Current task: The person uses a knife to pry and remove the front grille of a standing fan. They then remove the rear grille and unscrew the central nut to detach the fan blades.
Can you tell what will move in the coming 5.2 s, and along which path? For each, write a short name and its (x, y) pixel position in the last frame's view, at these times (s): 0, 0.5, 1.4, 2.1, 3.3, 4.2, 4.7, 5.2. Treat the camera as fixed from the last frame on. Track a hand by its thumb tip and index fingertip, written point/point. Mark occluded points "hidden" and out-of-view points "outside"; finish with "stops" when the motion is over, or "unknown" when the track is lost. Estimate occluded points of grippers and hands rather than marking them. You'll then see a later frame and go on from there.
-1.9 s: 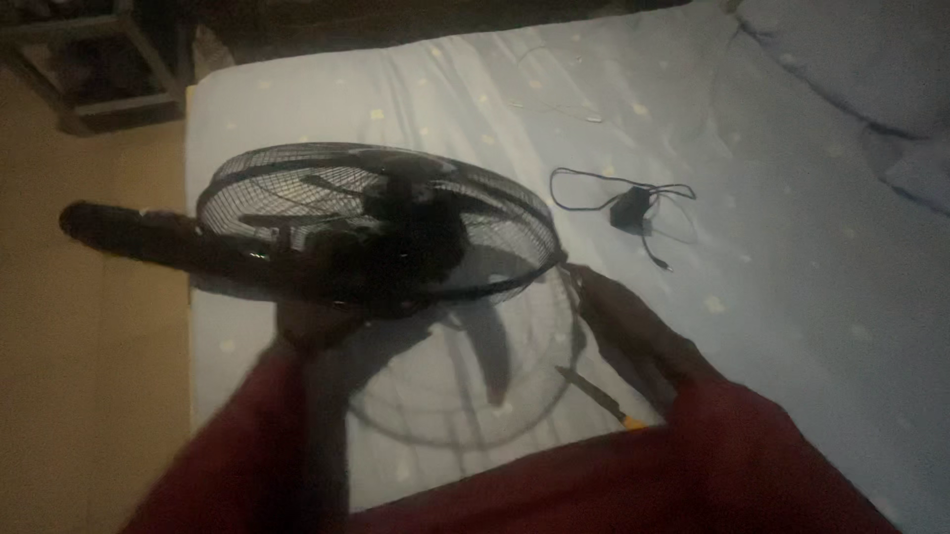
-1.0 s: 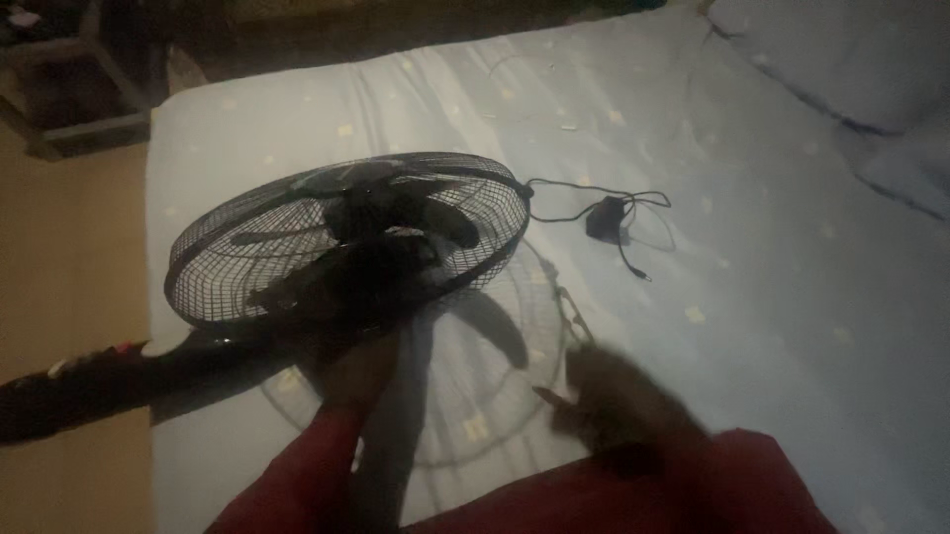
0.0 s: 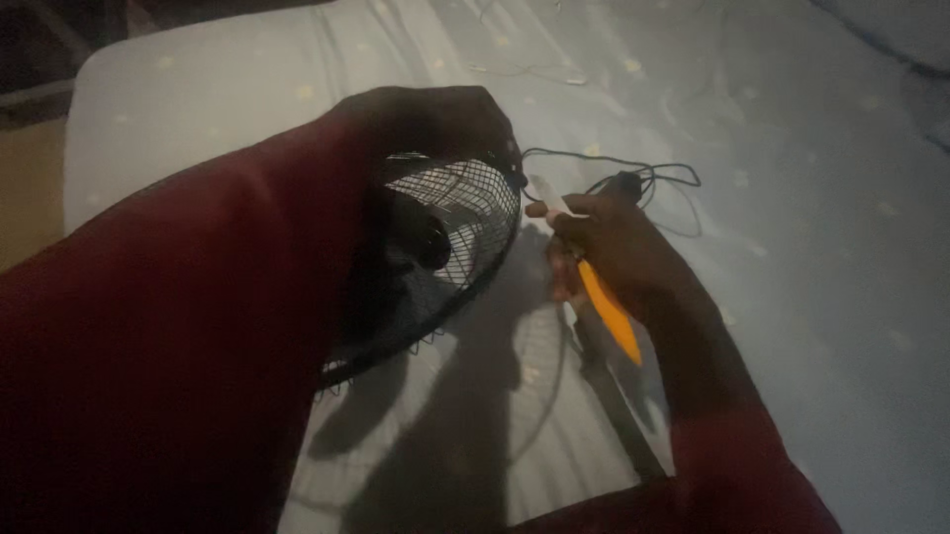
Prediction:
orange-handled knife: (586, 273) (578, 284) (568, 310) (606, 309) (621, 283) (614, 287) (618, 289) (600, 291)
left hand: (501, 173)/(502, 174) (500, 175)/(521, 187) (506, 178)/(523, 192) (500, 180)/(522, 194) (508, 177)/(527, 200) (508, 181)/(524, 200) (508, 183)/(521, 196) (501, 182)/(515, 195)
right hand: (551, 219)/(544, 244) (554, 225)/(520, 239) (538, 227)/(528, 254) (567, 205)/(549, 224) (584, 263)/(573, 282) (565, 252)/(549, 277) (570, 242)/(544, 266) (547, 248)/(553, 277)

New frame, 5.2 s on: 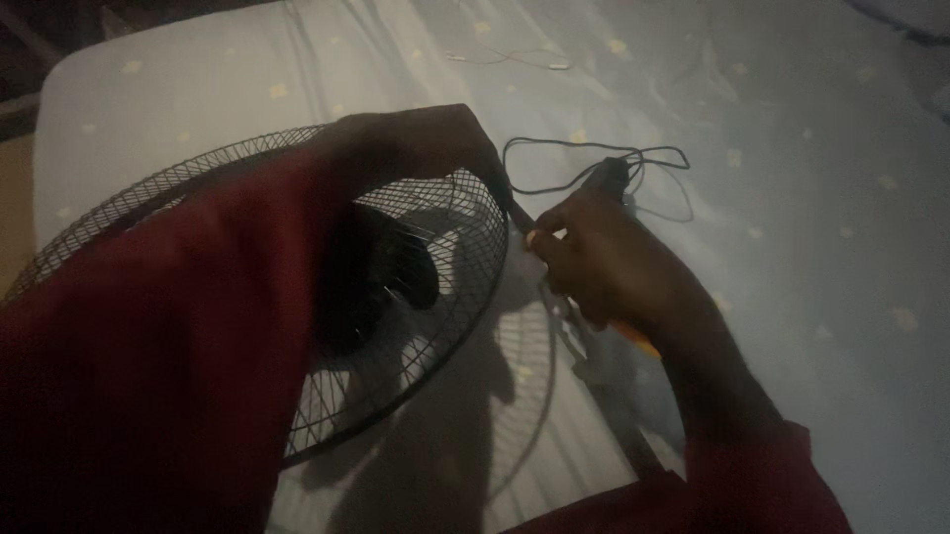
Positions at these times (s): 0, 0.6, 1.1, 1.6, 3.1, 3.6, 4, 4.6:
black standing fan: (347, 279) (348, 280) (349, 282) (351, 283) (366, 277) (378, 271) stops
orange-handled knife: (586, 289) (608, 288) (553, 268) (565, 296) (606, 261) (600, 291) (569, 270) (549, 243)
right hand: (533, 243)/(541, 272) (558, 221)/(518, 230) (535, 237)/(529, 260) (535, 233)/(514, 250) (546, 215)/(537, 223) (540, 232)/(529, 231) (546, 234)/(532, 226) (524, 242)/(525, 222)

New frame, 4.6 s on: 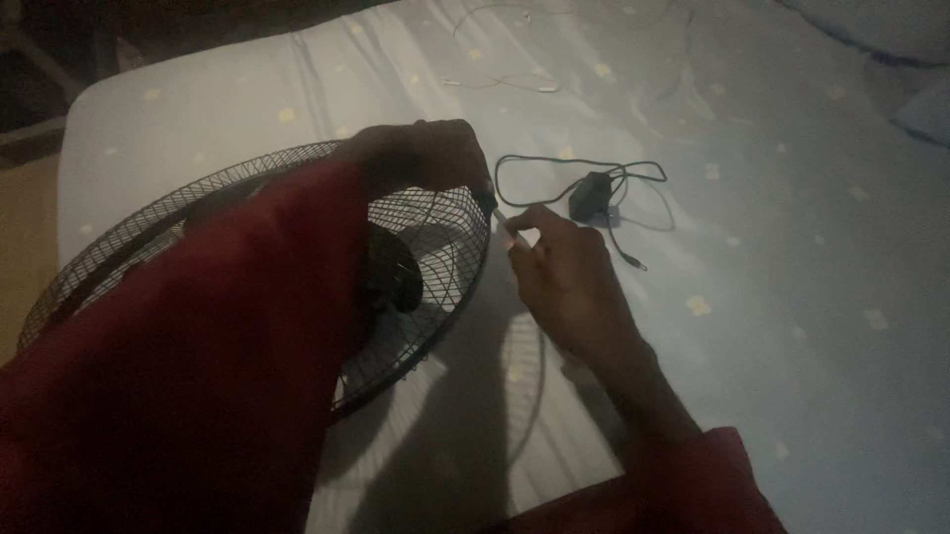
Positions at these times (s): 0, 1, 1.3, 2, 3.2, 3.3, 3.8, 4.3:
orange-handled knife: (520, 245) (545, 292) (614, 282) (622, 290) stops
large metal knife with hollow handle: (580, 377) (580, 377) (580, 377) (583, 256) (556, 348) (547, 349) (536, 351) (540, 352)
left hand: (476, 188)/(483, 189) (499, 189)/(494, 200) stops
right hand: (508, 249)/(510, 231) (521, 236)/(520, 242) (568, 263)/(567, 254) (601, 217)/(593, 221) (514, 254)/(529, 263) (513, 254)/(520, 265) (511, 248)/(506, 252) (504, 232)/(505, 259)

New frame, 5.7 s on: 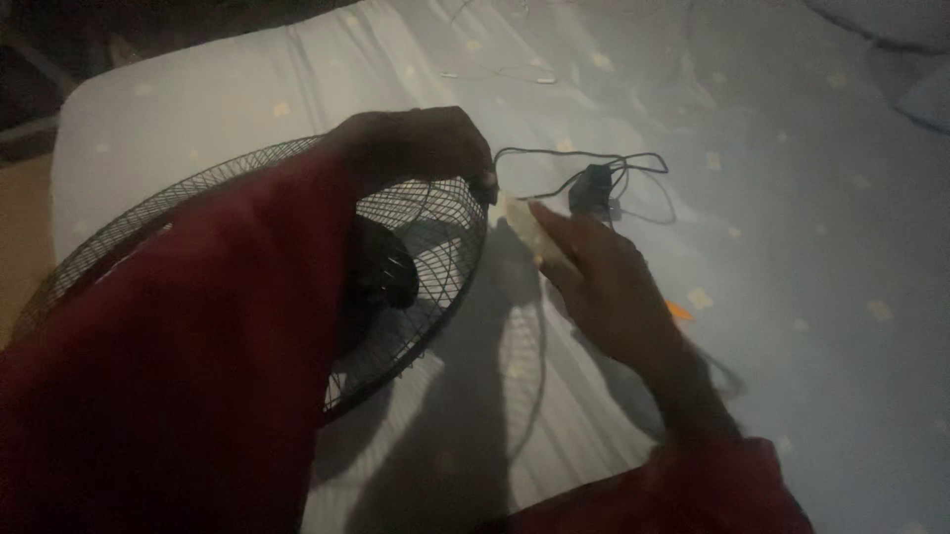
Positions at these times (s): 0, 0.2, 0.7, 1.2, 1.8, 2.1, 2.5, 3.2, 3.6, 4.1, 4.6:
black standing fan: (364, 274) (366, 272) (368, 274) (369, 271) (372, 294) (360, 302) (361, 299) (320, 263) (334, 259) (336, 258) (342, 265)
large metal knife with hollow handle: (594, 282) (632, 298) (634, 305) (634, 316) (552, 323) (564, 323) (558, 310) (545, 317) (532, 322) stops
left hand: (490, 184)/(494, 190) (486, 182)/(487, 188) (494, 195)/(495, 194) (484, 197)/(491, 190) (498, 209)/(512, 209) (497, 197)/(508, 209) (496, 195)/(494, 202) (462, 165)/(465, 171) (461, 172)/(468, 182) (468, 177)/(469, 176) (469, 169)/(469, 176)
right hand: (543, 254)/(542, 205) (541, 266)/(541, 214) (528, 261)/(536, 221) (524, 253)/(530, 217) (515, 231)/(510, 253) (528, 240)/(523, 258) (532, 225)/(534, 246) (515, 213)/(495, 225) (506, 230)/(494, 241) (508, 228)/(489, 233) (503, 225)/(492, 243)

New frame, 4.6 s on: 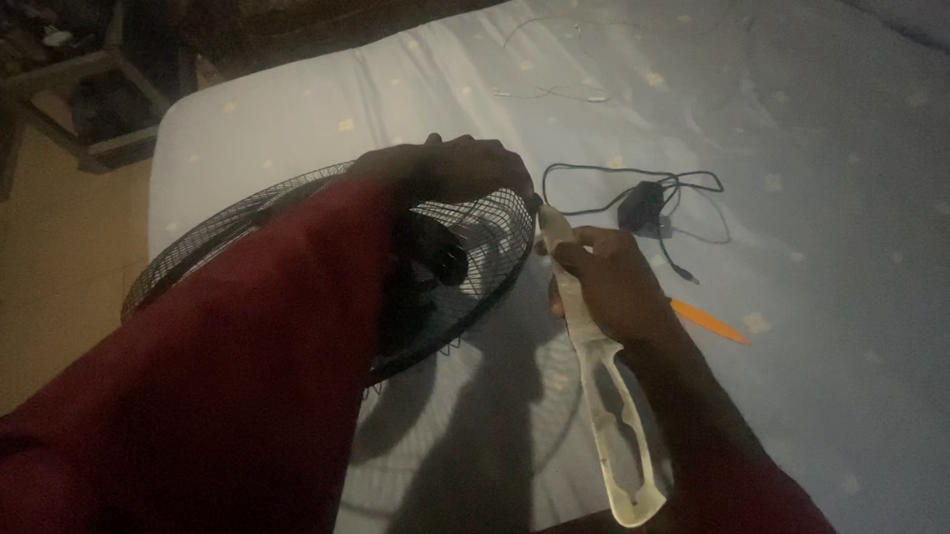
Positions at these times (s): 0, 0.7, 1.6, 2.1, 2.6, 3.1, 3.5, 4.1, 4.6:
black standing fan: (401, 274) (404, 272) (398, 278) (394, 276) (395, 277) (395, 277) (395, 276) (390, 281) (381, 282)
large metal knife with hollow handle: (591, 344) (587, 350) (577, 357) (605, 354) (605, 348) (602, 351) (600, 353) (576, 359) (579, 362)
left hand: (527, 189)/(525, 196) (532, 193)/(530, 196) (523, 193)/(524, 199) (523, 188)/(528, 197) (522, 187)/(522, 194) (517, 187)/(521, 190) (520, 187)/(524, 191) (510, 192)/(526, 204) (502, 199)/(520, 207)
right hand: (559, 244)/(546, 262) (555, 244)/(543, 261) (552, 249)/(555, 267) (564, 245)/(555, 263) (569, 243)/(547, 254) (565, 250)/(548, 259) (563, 247)/(547, 263) (546, 245)/(552, 258) (547, 259)/(553, 262)

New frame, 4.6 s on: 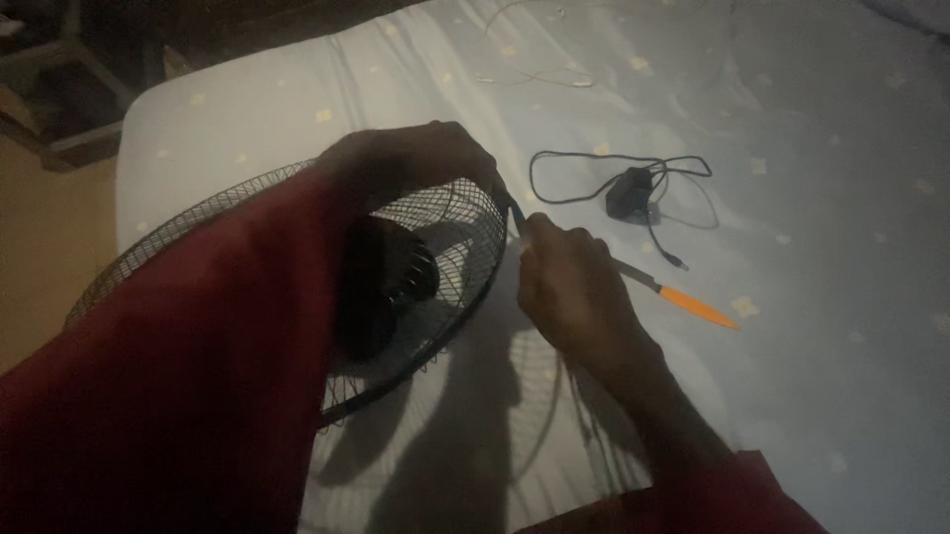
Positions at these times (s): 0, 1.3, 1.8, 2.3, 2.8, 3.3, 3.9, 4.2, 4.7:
orange-handled knife: (665, 292) (665, 292) (665, 292) (665, 292) (665, 292) (665, 292) (609, 253) (561, 286) (553, 298)
large metal knife with hollow handle: (567, 356) (563, 359) (566, 361) (579, 345) (572, 357) (603, 331) (629, 310) hidden hidden
right hand: (531, 252)/(538, 255) (521, 246)/(529, 259) (526, 254)/(527, 252) (524, 249)/(521, 261) (524, 245)/(534, 251) (591, 251)/(577, 215) (612, 257)/(627, 255) (549, 258)/(539, 263) (531, 248)/(529, 245)

